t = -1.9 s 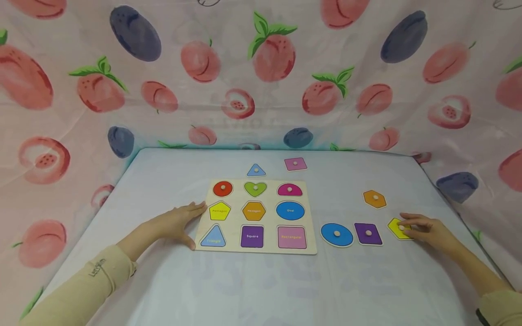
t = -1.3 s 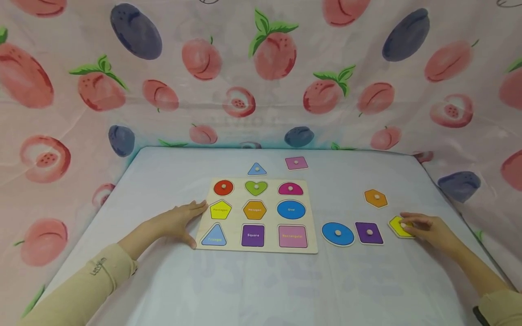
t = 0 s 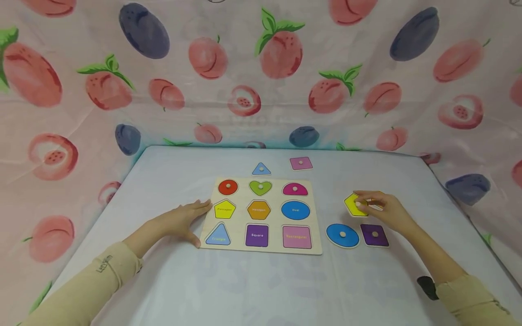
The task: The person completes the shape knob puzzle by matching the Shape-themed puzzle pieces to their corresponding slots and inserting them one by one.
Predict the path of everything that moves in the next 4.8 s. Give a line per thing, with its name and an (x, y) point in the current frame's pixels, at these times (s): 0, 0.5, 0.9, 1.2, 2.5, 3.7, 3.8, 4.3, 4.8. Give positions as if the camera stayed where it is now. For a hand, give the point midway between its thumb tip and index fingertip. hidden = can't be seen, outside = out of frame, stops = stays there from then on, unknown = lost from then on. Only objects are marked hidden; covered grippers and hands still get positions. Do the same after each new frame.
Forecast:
yellow pentagon puzzle piece: (357, 205) (331, 200) (312, 200) (302, 200) (258, 210) (226, 208) stops
right hand: (356, 203) (329, 198) (312, 198) (302, 199) (259, 209) (226, 207) stops

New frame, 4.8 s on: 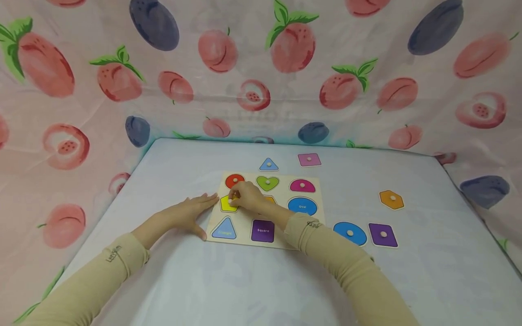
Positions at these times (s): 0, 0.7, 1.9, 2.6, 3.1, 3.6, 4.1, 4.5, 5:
right hand: (231, 202) (230, 201) (230, 201) (236, 198) (243, 199) (253, 203) (271, 209) (293, 211) (334, 208)

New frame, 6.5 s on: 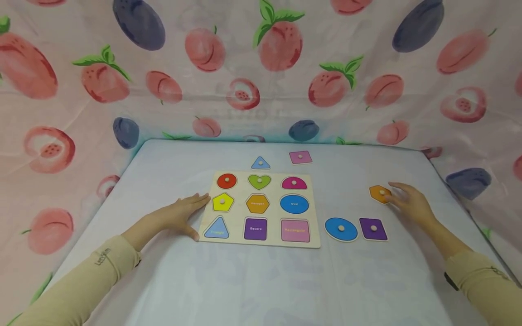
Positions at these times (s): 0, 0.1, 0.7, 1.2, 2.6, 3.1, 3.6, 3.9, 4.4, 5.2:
orange hexagon puzzle piece: (381, 194) (381, 194) (381, 194) (380, 191) (354, 184) (337, 182) (321, 182) (309, 183) (286, 187) (260, 196)
right hand: (387, 189) (386, 190) (382, 191) (383, 191) (355, 181) (338, 179) (322, 179) (310, 181) (287, 184) (260, 193)

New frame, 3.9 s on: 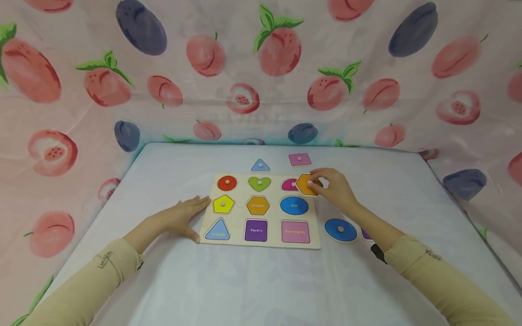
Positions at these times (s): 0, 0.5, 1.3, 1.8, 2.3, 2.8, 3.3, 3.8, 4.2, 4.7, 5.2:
orange hexagon puzzle piece: (308, 185) (286, 188) (261, 197) (257, 203) stops
right hand: (309, 182) (287, 186) (261, 195) (256, 202) (257, 202) (256, 203) (256, 203) (257, 204) (262, 204) (271, 202) (288, 199)

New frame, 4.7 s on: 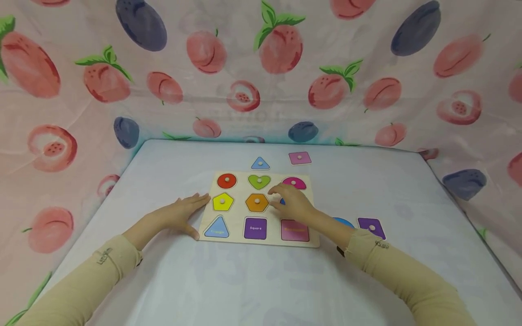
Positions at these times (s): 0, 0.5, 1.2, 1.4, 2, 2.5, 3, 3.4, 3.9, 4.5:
blue oval puzzle piece: (339, 226) (339, 226) (339, 226) (339, 226) (339, 226) (339, 226) (341, 228) (339, 224) (333, 218) (313, 209)
right hand: (271, 200) (288, 198) (322, 205) (333, 210) (340, 222) (341, 227) (341, 229) (340, 223) (333, 217) (314, 210)

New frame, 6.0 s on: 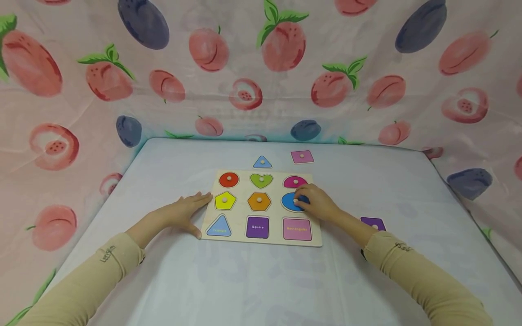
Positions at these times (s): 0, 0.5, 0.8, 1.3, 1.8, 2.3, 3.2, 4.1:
right hand: (295, 202) (295, 203) (295, 202) (295, 201) (298, 190) (298, 178) (303, 171) (273, 160)

